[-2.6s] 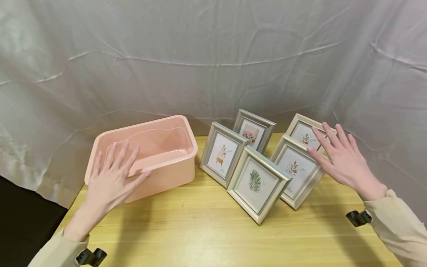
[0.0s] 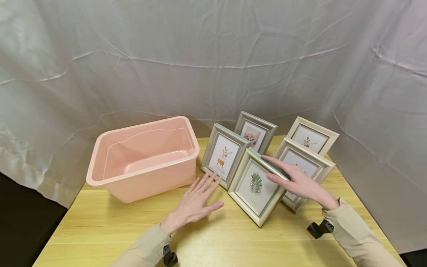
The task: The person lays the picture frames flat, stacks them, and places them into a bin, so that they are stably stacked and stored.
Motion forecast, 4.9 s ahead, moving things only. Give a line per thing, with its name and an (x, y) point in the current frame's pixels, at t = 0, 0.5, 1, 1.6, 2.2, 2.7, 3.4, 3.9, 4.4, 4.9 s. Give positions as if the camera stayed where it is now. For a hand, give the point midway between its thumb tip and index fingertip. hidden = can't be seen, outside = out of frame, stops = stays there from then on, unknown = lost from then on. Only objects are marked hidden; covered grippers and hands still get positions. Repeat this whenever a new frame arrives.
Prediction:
champagne picture frame with green leaf print: (257, 184) (257, 184) (258, 185) (258, 186) (255, 190) (249, 194) (242, 199) (236, 202) (232, 207) (230, 209)
right hand: (266, 165) (266, 164) (268, 164) (273, 163) (273, 165) (269, 170) (266, 176) (264, 179) (258, 184) (255, 188)

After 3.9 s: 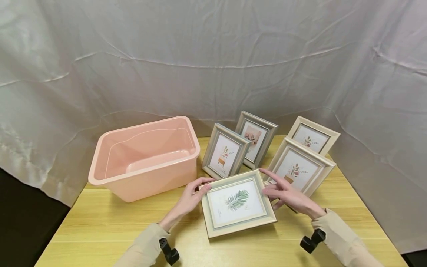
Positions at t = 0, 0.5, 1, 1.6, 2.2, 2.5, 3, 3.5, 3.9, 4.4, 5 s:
champagne picture frame with green leaf print: (237, 202) (233, 207) (231, 209) (229, 212) (227, 213) stops
left hand: (214, 183) (213, 185) (213, 187) (210, 189) (208, 191) (208, 191) (208, 192) (208, 192) (208, 192) (204, 192) (204, 194)
right hand: (264, 179) (258, 184) (256, 187) (253, 191) (253, 195) stops

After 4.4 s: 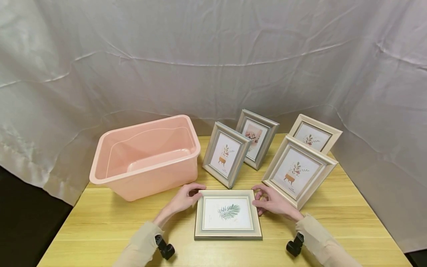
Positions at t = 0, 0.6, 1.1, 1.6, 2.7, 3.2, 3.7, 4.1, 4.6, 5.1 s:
right hand: (253, 196) (253, 196) (253, 196) (253, 195) (254, 182) (252, 173) (250, 165) (251, 156) (250, 149) (248, 145)

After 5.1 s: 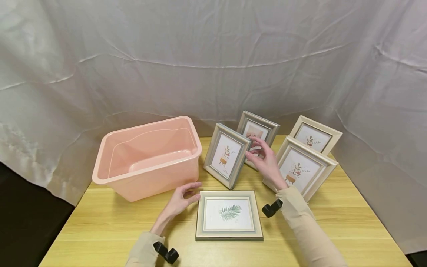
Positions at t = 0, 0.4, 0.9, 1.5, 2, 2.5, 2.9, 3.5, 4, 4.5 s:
grey picture frame with deer print: (226, 156) (226, 156) (226, 156) (227, 155) (228, 155) (230, 153) (231, 153) (234, 153) (237, 155) (238, 158)
left hand: (202, 190) (203, 191) (203, 191) (203, 191) (204, 191) (205, 189) (208, 183) (213, 176) stops
right hand: (248, 146) (247, 145) (247, 145) (247, 146) (249, 147) (251, 148) (256, 147) (263, 151) (269, 154) (269, 159)

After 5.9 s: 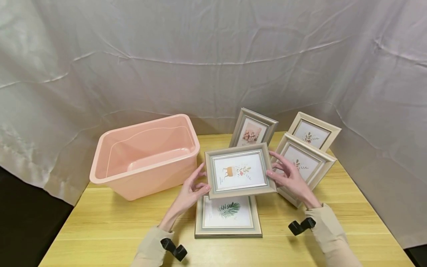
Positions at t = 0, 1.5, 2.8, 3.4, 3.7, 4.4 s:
grey picture frame with deer print: (239, 171) (230, 188) (226, 197) (225, 200) (226, 202) (227, 205)
left hand: (208, 175) (200, 176) (196, 183) (196, 186) (198, 186) (200, 189)
right hand: (269, 161) (260, 173) (256, 182) (254, 186) (255, 188) (255, 190)

